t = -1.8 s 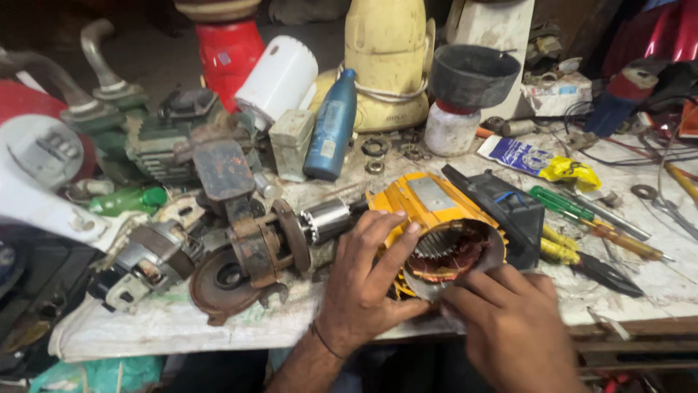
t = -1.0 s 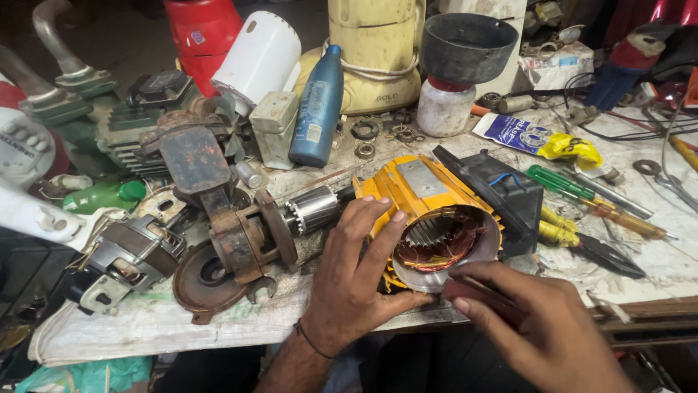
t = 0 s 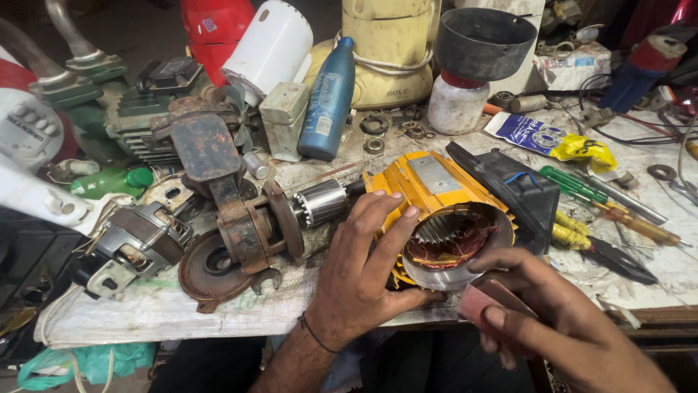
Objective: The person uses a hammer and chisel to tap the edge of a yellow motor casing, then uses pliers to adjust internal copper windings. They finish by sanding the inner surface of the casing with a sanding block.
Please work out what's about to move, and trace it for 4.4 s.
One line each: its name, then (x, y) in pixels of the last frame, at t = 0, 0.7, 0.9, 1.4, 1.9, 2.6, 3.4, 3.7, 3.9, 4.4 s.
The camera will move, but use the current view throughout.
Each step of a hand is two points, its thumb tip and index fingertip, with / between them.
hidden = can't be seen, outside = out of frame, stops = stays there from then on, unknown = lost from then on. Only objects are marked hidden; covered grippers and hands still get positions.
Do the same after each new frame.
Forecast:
folded reddish sandpaper: (491, 303) (517, 298) (523, 306) (496, 299) (507, 320) (509, 313) (451, 299) (455, 300) (436, 300) (436, 299)
left hand: (437, 300)/(415, 209) (438, 305)/(415, 210) (442, 307)/(415, 210) (438, 306)/(416, 210) (437, 301)/(417, 209) (438, 304)/(418, 209) (431, 299)/(419, 211) (431, 295)/(419, 210) (426, 289)/(418, 210) (421, 283)/(416, 209)
right hand: (493, 316)/(482, 281) (497, 328)/(498, 266) (503, 325)/(498, 271) (500, 314)/(493, 280) (487, 334)/(491, 289) (485, 312)/(480, 279) (455, 312)/(446, 281) (452, 313)/(443, 282) (447, 313)/(445, 288) (453, 324)/(438, 282)

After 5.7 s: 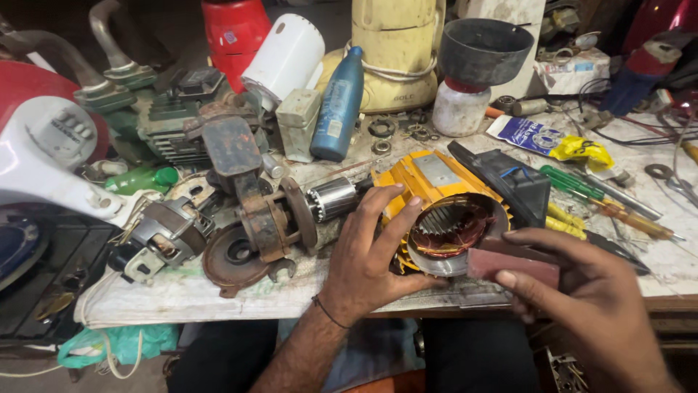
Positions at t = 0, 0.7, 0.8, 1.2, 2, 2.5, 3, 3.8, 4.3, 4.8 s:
yellow motor casing: (445, 211) (443, 210) (443, 210) (445, 190) (445, 190) (445, 190) (449, 208) (449, 199) (450, 200) (450, 205)
folded reddish sandpaper: (513, 267) (524, 249) (526, 243) (523, 264) (510, 275) (564, 274) (626, 214) (585, 233) (586, 225) (586, 216)
wooden-handled hammer: (521, 259) (521, 259) (521, 259) (521, 259) (521, 259) (521, 259) (521, 259) (501, 259) (631, 233) (519, 248)
left hand: (439, 285)/(418, 199) (440, 289)/(417, 200) (445, 292)/(418, 197) (496, 317)/(491, 220) (481, 273)/(489, 251) (480, 270)/(473, 220) (436, 286)/(439, 176) (436, 255)/(415, 163) (439, 257)/(420, 165) (436, 266)/(419, 173)
right hand: (505, 279)/(510, 233) (517, 278)/(522, 225) (528, 272)/(527, 227) (522, 286)/(532, 246) (506, 298)/(507, 269) (553, 278)/(563, 271) (590, 249)/(584, 230) (551, 286)/(575, 251) (613, 259)/(628, 234) (553, 266)/(587, 227)

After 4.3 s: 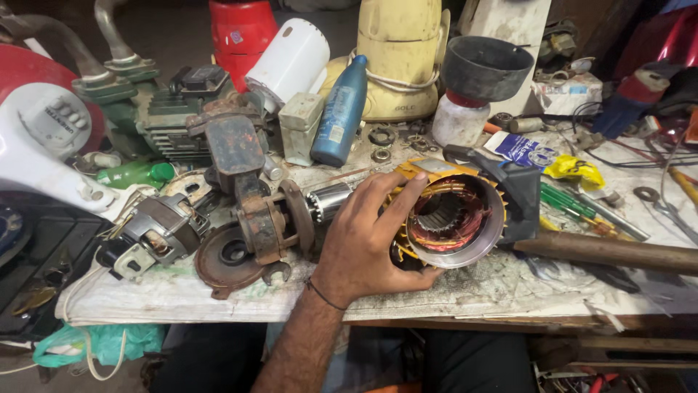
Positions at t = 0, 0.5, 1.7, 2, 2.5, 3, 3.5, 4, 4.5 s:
folded reddish sandpaper: (576, 242) (576, 234) (565, 247) (611, 232) (497, 247) hidden hidden hidden hidden
wooden-handled hammer: (622, 252) (512, 262) (517, 276) (546, 284) (546, 284) (546, 284) (546, 284) hidden hidden
left hand: (435, 267)/(422, 175) (431, 276)/(420, 183) (426, 291)/(423, 203) (442, 308)/(426, 203) (444, 296)/(435, 203) (443, 297)/(436, 201) (446, 295)/(433, 203) stops
right hand: (601, 277)/(615, 253) (543, 281)/(577, 244) (527, 294)/(557, 258) (553, 270)/(564, 245) (516, 289)/(513, 257) (476, 276)/(459, 252) (466, 268)/(459, 257) (463, 267)/(445, 247) (470, 269)/(459, 252)

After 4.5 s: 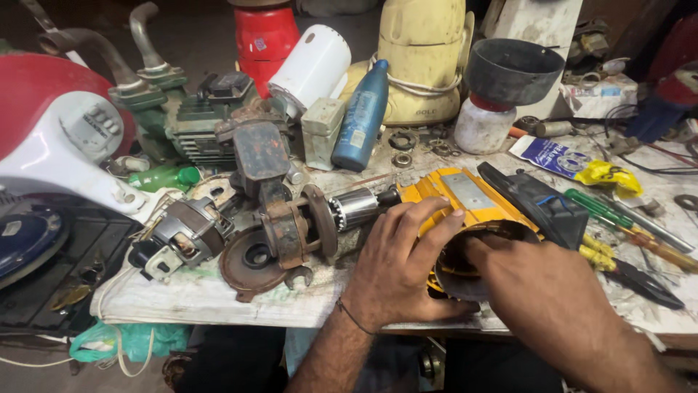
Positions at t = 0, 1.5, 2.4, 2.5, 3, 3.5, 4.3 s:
folded reddish sandpaper: hidden (495, 261) (531, 268) (530, 269) (523, 279) (526, 269) (518, 286)
left hand: (465, 303)/(458, 213) (464, 299)/(458, 213) (504, 293)/(506, 242) (504, 290)/(505, 245) (488, 284)/(501, 270) (507, 284)/(497, 254) (497, 277)/(504, 256)
right hand: (495, 277)/(482, 259) (488, 279)/(490, 241) (532, 295)/(529, 241) (532, 294)/(529, 243) (535, 300)/(522, 265) (540, 296)/(540, 253) (530, 310)/(527, 254)

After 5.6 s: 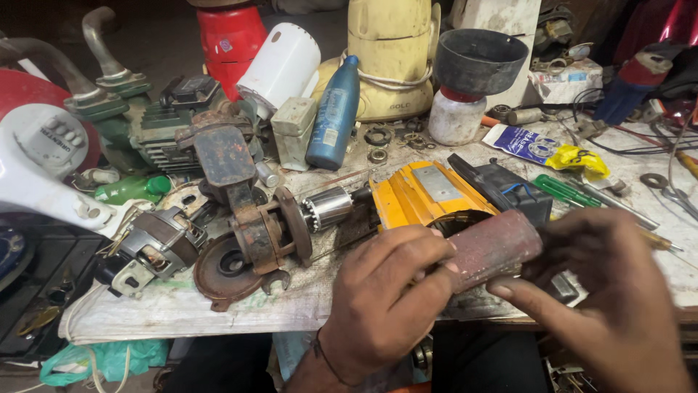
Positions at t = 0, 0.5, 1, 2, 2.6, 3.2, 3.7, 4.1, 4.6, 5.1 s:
yellow motor casing: (440, 200) (440, 200) (440, 200) (440, 200) (440, 200) (445, 213) (444, 207) stops
folded reddish sandpaper: (491, 250) (507, 252) (510, 272) (517, 271) (500, 266) (488, 251) (458, 227) hidden hidden hidden
left hand: (451, 278)/(446, 270) (444, 258)/(445, 213) (460, 265)/(461, 260) (453, 268)/(469, 257) (447, 270)/(467, 257) (462, 297)/(422, 200) (453, 293)/(428, 206) (459, 293)/(437, 206) stops
right hand: (504, 285)/(550, 219) (510, 273)/(496, 241) (491, 290)/(478, 262) (513, 288)/(499, 255) (513, 296)/(496, 252) (487, 290)/(475, 239) (468, 266)/(464, 234) (470, 263)/(467, 250) (466, 266)/(469, 254) (484, 272)/(471, 244)

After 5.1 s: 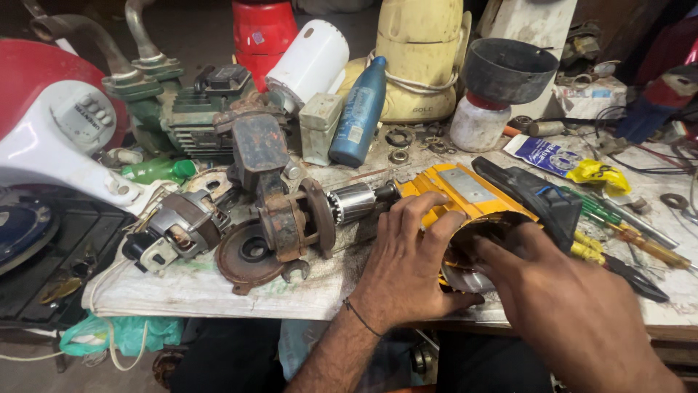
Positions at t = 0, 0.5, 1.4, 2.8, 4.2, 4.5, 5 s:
left hand: (470, 292)/(460, 208) (466, 291)/(457, 210) (468, 293)/(456, 211) (473, 299)/(452, 212) stops
right hand: (499, 278)/(487, 249) (464, 278)/(469, 248) (478, 278)/(471, 240) (485, 270)/(472, 257) (481, 278)/(459, 251) (474, 275)/(451, 249) (469, 269)/(452, 253)

